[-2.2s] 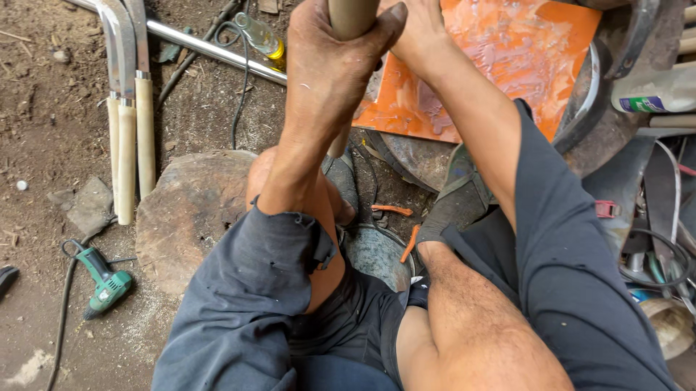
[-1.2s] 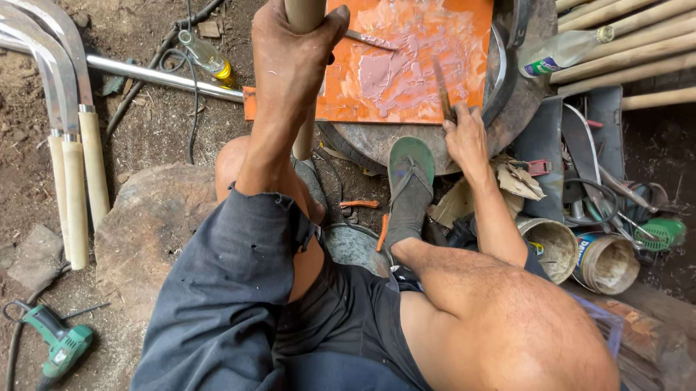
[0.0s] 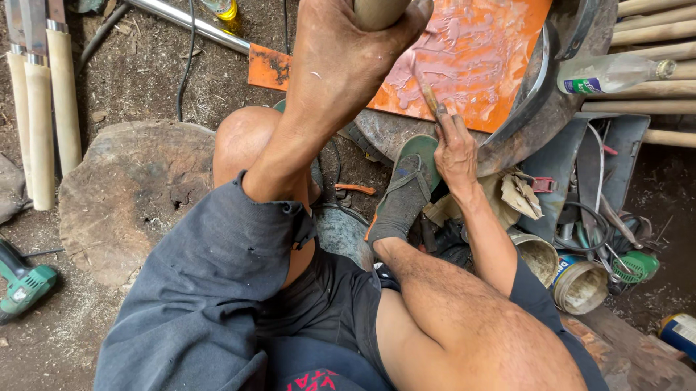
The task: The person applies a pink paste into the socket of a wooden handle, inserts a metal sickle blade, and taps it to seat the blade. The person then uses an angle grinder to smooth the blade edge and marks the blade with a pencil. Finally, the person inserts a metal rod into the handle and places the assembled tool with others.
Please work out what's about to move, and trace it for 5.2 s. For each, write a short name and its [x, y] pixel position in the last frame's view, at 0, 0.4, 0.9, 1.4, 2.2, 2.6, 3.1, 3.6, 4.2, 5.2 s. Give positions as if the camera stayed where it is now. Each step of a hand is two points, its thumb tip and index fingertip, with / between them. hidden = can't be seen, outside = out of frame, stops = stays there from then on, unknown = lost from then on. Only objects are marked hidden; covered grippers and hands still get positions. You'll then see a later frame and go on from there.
wooden handle with metal ferrule: [376, 15] [373, 12] outside outside [405, 14] [429, 32] [457, 63] [448, 82] [415, 106] [416, 106]
flat wooden spatula stick: [431, 100] [433, 99] [465, 101] [478, 112] [515, 92] [565, 77] [631, 104] [602, 138] [565, 171] [545, 197]
left hand: [427, 4]/[404, 17] outside/[399, 14] outside [416, 7]/outside [441, 36]/[425, 4] [451, 54]/[440, 17] [477, 93]/[473, 50] [473, 113]/[470, 63] [443, 138]/[434, 89] [444, 135]/[436, 91]
right hand: [442, 128]/[441, 113] [441, 128]/[446, 110] [471, 122]/[470, 116] [482, 126]/[482, 118] [510, 119]/[512, 101] [562, 96]/[556, 85] [625, 136]/[619, 99] [611, 168]/[608, 122] [591, 188]/[605, 135] [575, 199]/[584, 152]

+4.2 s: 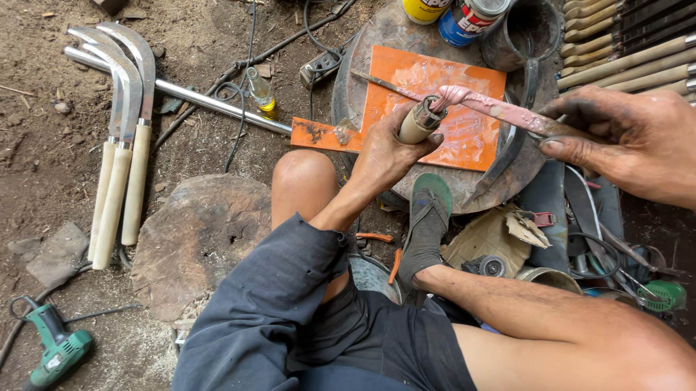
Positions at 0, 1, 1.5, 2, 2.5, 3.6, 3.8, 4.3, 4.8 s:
flat wooden spatula stick: [520, 116] [512, 126] [513, 124] [513, 125] [512, 126] stops
right hand: [548, 151]/[546, 118] [539, 156]/[536, 127] [540, 152]/[535, 129] [540, 152]/[534, 129] [541, 152]/[535, 130] [540, 156]/[536, 135] [540, 155]/[536, 135] [538, 155]/[532, 136] [536, 155]/[530, 140]

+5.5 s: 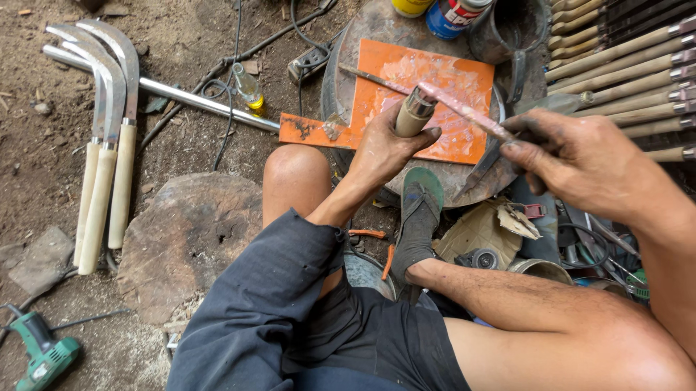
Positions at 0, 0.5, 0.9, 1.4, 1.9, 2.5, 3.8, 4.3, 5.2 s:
wooden handle with metal ferrule: [412, 116] [413, 118] [415, 121] [415, 121] [403, 107] [383, 94] [379, 96] [372, 97] [372, 103]
flat wooden spatula stick: [484, 122] [492, 129] [504, 124] [507, 110] [506, 106] [444, 138] [419, 146] [432, 139] [431, 148]
left hand: [438, 133]/[426, 112] [438, 131]/[426, 109] [436, 134]/[426, 108] [435, 136]/[424, 105] [427, 122]/[414, 103] [411, 101]/[397, 84] [410, 102]/[396, 82] [404, 101]/[390, 92] [404, 106]/[387, 85]
right hand: [509, 154]/[504, 135] [521, 157]/[518, 140] [542, 145]/[534, 123] [539, 133]/[540, 107] [542, 128]/[542, 102] [455, 151]/[460, 142] [428, 165]/[429, 158] [433, 153]/[436, 148] [435, 154]/[436, 151]

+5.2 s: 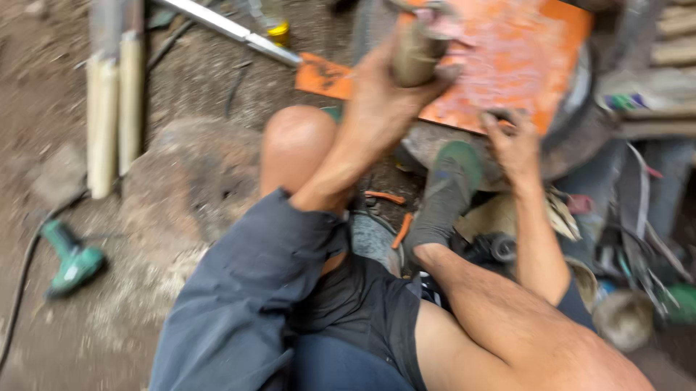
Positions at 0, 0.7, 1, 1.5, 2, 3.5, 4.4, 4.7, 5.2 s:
wooden handle with metal ferrule: [415, 56] [429, 37] [424, 43] [425, 48] [437, 57] [480, 77] [479, 78] [486, 81] [492, 89]
flat wooden spatula stick: [484, 112] [493, 112] [491, 103] [501, 114] [526, 96] [558, 89] [589, 103] [603, 100] [583, 108]
left hand: [460, 71]/[445, 31] [463, 59]/[452, 25] [465, 60]/[454, 24] [468, 66]/[452, 36] [477, 78]/[460, 53] [503, 111]/[494, 69] [503, 108]/[495, 68] [505, 114]/[503, 69] [509, 128]/[512, 81]
right hand: [486, 121]/[490, 116] [495, 116]/[492, 112] [492, 121]/[499, 114] [510, 115]/[506, 113] [539, 117]/[536, 114] [571, 150]/[579, 130] [603, 171]/[628, 151] [636, 163]/[657, 146] [617, 154]/[604, 151]

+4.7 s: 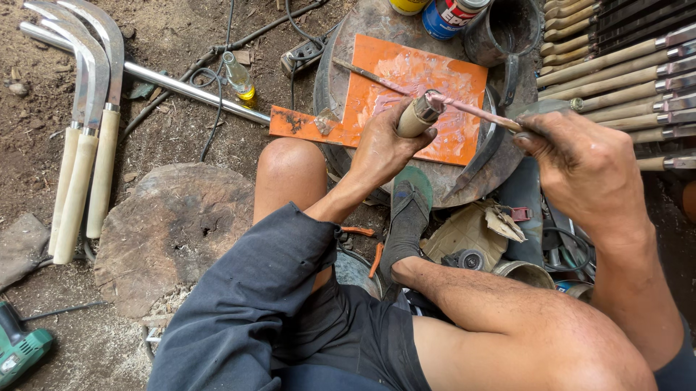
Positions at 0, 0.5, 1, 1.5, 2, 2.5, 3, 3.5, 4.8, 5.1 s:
wooden handle with metal ferrule: [418, 117] [423, 123] [421, 123] [415, 119] [394, 125] [302, 58] [324, 59] [406, 63] stops
flat wooden spatula stick: [498, 119] [489, 131] [504, 123] [510, 123] [441, 123] [421, 134] [426, 149] stops
black and orange angle grinder: [463, 262] [463, 262] [463, 262] [463, 262] [463, 262] [463, 262] [463, 262] [463, 262] [502, 273] [551, 269]
left hand: [436, 132]/[426, 104] [441, 141]/[435, 111] [437, 140]/[431, 112] [432, 130]/[425, 104] [418, 135]/[402, 105] [316, 47]/[303, 33] [339, 72]/[328, 45] [332, 72]/[330, 57] [468, 303]/[455, 267] [523, 294]/[499, 263]
right hand: [519, 136]/[526, 122] [512, 142]/[505, 144] [523, 134]/[531, 123] [508, 138]/[523, 125] [442, 144]/[459, 135] [412, 151]/[427, 141] [379, 159]/[385, 147] [468, 226]/[470, 227] [490, 263]/[507, 273] [576, 291]/[540, 256]

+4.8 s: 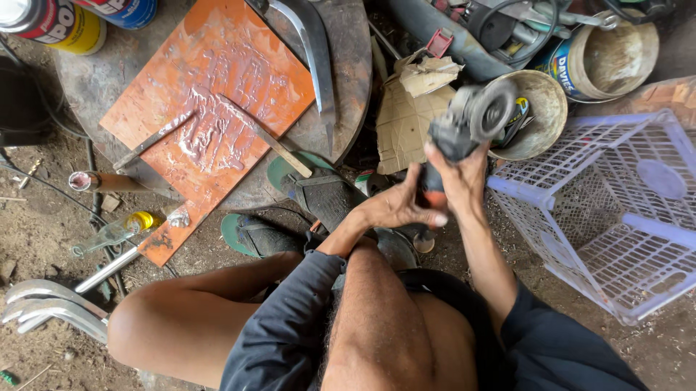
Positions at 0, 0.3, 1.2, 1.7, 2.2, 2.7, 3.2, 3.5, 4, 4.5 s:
black and orange angle grinder: [457, 141] [465, 138] [463, 154] [453, 167] [453, 166] [458, 157] [419, 119] [410, 113] [410, 108] [422, 103]
curved sickle blade without handle: [316, 49] [316, 49] [316, 49] [320, 44] [337, 49] [369, 94] [352, 77] stops
left hand: [439, 219]/[419, 166] [444, 218]/[431, 154] [412, 236]/[420, 188] [361, 93]/[364, 59] [362, 79]/[356, 76] [357, 95]/[356, 100] [336, 93]/[333, 84] stops
right hand: [430, 152]/[475, 116] [502, 158]/[458, 109] [468, 159]/[449, 142] [454, 168]/[439, 150] [455, 172]/[441, 154] [442, 161]/[447, 146] [401, 133]/[424, 107] [393, 126]/[414, 98] [392, 121]/[413, 95] [404, 115]/[420, 100]

